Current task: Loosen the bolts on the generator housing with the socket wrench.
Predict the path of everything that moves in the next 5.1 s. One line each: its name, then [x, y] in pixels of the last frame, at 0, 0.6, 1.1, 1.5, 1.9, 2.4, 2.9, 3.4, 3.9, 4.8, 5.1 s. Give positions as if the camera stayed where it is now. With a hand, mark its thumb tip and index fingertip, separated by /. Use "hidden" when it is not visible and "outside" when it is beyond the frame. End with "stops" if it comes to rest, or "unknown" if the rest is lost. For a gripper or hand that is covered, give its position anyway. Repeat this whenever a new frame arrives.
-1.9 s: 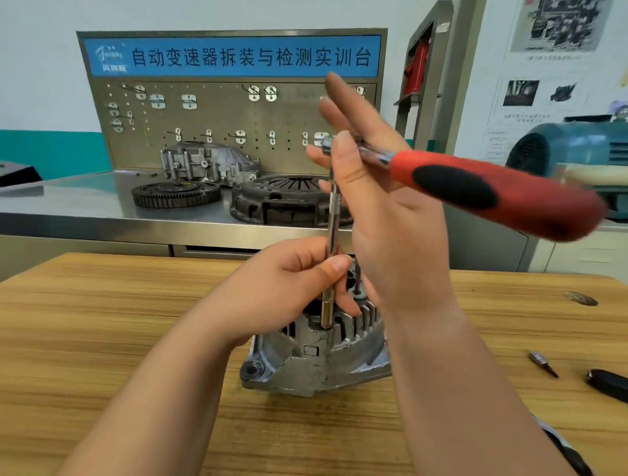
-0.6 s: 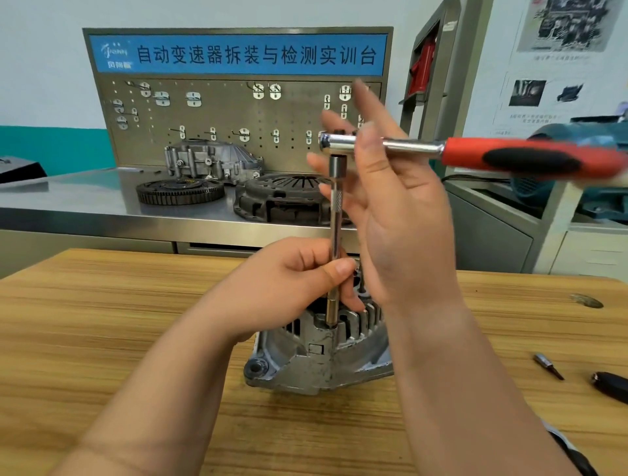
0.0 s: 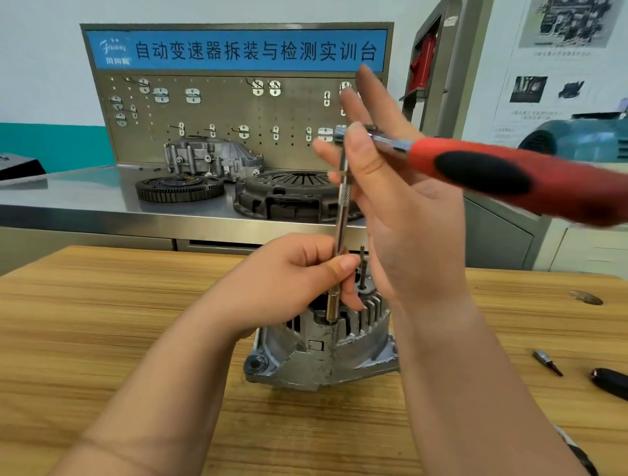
red-handled ratchet socket wrench with extension: [420, 154] [431, 141] [428, 140] [431, 141] [421, 147] [432, 139] [435, 137] [431, 140] [429, 141] [434, 135] [418, 147]
left hand: [356, 256]/[356, 289] [355, 257]/[359, 284] [353, 254]/[363, 280] [363, 244]/[358, 278] [357, 248]/[354, 269] [354, 249]/[355, 270] [354, 248]/[360, 272] [354, 248]/[359, 272] [356, 252]/[364, 272] [357, 251]/[360, 275] [356, 248]/[355, 279]
right hand: [347, 135]/[352, 82] [363, 127]/[333, 101] [373, 124]/[335, 107] [370, 122]/[340, 100] [350, 128]/[348, 83] [362, 123]/[340, 98] [368, 125]/[340, 108] [379, 128]/[345, 115] [387, 125]/[346, 118] [372, 127]/[344, 104] [347, 133]/[349, 91]

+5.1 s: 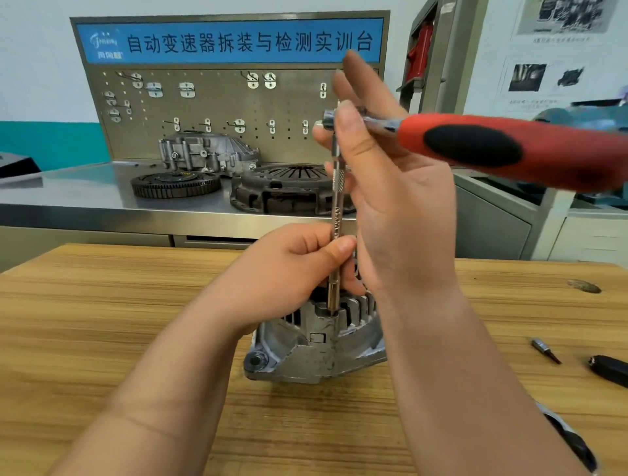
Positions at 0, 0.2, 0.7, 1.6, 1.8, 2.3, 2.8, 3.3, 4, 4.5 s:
red-handled ratchet socket wrench with extension: [412, 133] [421, 126] [417, 124] [431, 122] [431, 122] [424, 123] [421, 122] [436, 128] stops
left hand: [351, 239]/[351, 270] [352, 242]/[361, 272] [356, 242]/[360, 272] [348, 244]/[359, 271] [352, 240]/[356, 277] [360, 243]/[358, 279] [359, 239]/[359, 276] [351, 246]/[354, 274] [360, 245]/[365, 274] [355, 250]/[359, 277]
right hand: [338, 119]/[340, 76] [380, 114]/[333, 108] [380, 112]/[333, 106] [370, 107]/[330, 94] [369, 109]/[328, 103] [355, 110]/[340, 74] [357, 102]/[350, 56] [379, 99]/[349, 67] [393, 103]/[348, 88] [389, 108]/[351, 93]

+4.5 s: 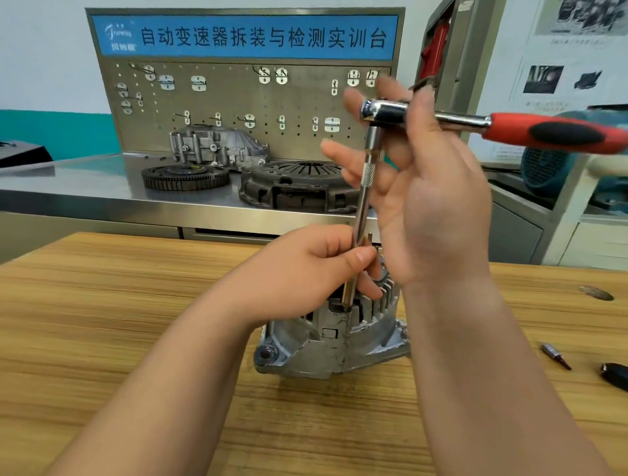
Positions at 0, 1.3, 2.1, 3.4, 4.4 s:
red-handled ratchet socket wrench with extension: [465, 123] [466, 117] [451, 126] [467, 107] [473, 114]
left hand: [371, 246]/[373, 274] [375, 253]/[378, 284] [371, 249]/[376, 283] [385, 251]/[394, 274] [377, 262]/[379, 277]
right hand: [414, 102]/[375, 86] [395, 102]/[371, 77] [373, 102]/[375, 53] [402, 93]/[374, 75] [409, 106]/[395, 80]

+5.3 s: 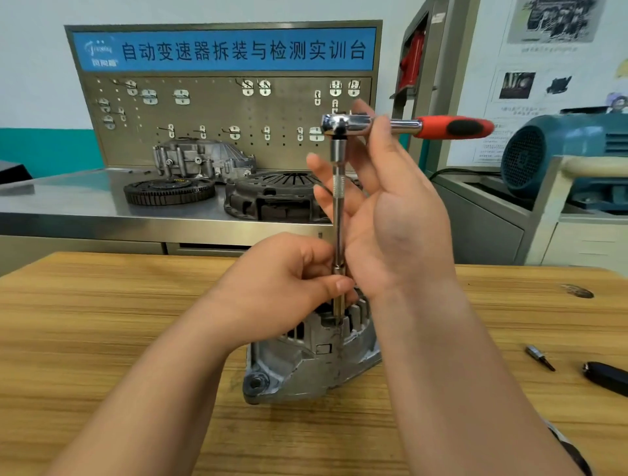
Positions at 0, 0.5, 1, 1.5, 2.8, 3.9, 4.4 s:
red-handled ratchet socket wrench with extension: [408, 127] [424, 133] [430, 121] [428, 125] [411, 122] [419, 131] [431, 130]
left hand: [353, 281]/[344, 294] [350, 279]/[327, 298] [355, 276]/[327, 289] [354, 274]/[329, 283] [346, 276]/[332, 299] [362, 273]/[329, 280] [362, 278]/[336, 277]
right hand: [369, 119]/[342, 103] [382, 118]/[355, 104] [376, 110]/[352, 83] [361, 115]/[349, 82] [369, 117]/[334, 100] [352, 115]/[353, 69] [370, 108]/[352, 68]

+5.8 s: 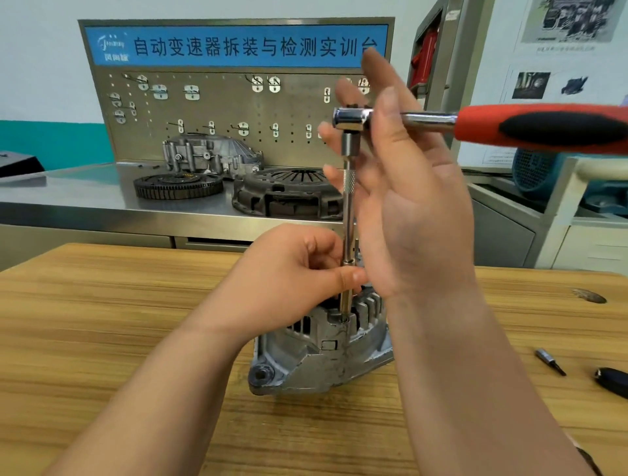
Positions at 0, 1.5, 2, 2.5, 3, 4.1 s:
red-handled ratchet socket wrench with extension: [442, 123] [440, 119] [450, 127] [440, 124] [427, 115] [445, 123]
left hand: [374, 269]/[339, 274] [364, 260]/[356, 264] [366, 268]/[354, 288] [365, 270]/[354, 272] [356, 272]/[352, 272] [367, 278]/[344, 268]
right hand: [377, 105]/[356, 67] [407, 95]/[347, 91] [422, 103]/[361, 100] [407, 100]/[356, 95] [395, 96]/[350, 81] [365, 112]/[354, 74]

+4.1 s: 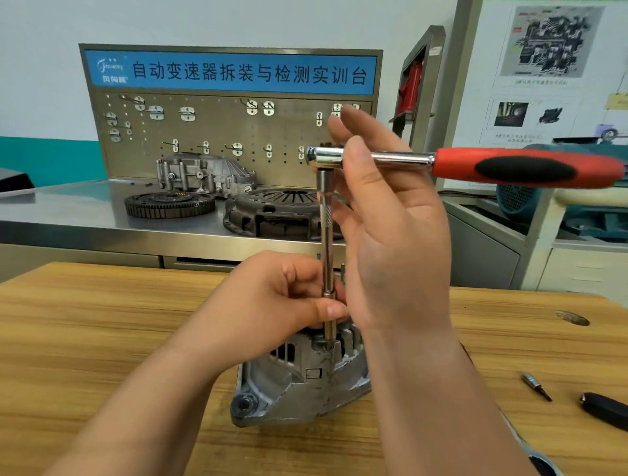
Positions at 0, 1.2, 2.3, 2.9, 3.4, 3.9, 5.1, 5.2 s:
red-handled ratchet socket wrench with extension: [420, 161] [420, 163] [423, 162] [409, 165] [409, 163] [411, 163] [398, 153] [406, 160]
left hand: [350, 305]/[329, 294] [346, 292]/[344, 311] [345, 299]/[335, 315] [331, 296]/[333, 292] [334, 296]/[328, 293] [338, 292]/[336, 291] stops
right hand: [344, 151]/[333, 118] [381, 140]/[335, 129] [359, 139]/[341, 113] [331, 156]/[325, 116] [344, 148]/[324, 106] [350, 141]/[326, 111] [351, 133]/[318, 119] [332, 145]/[316, 110]

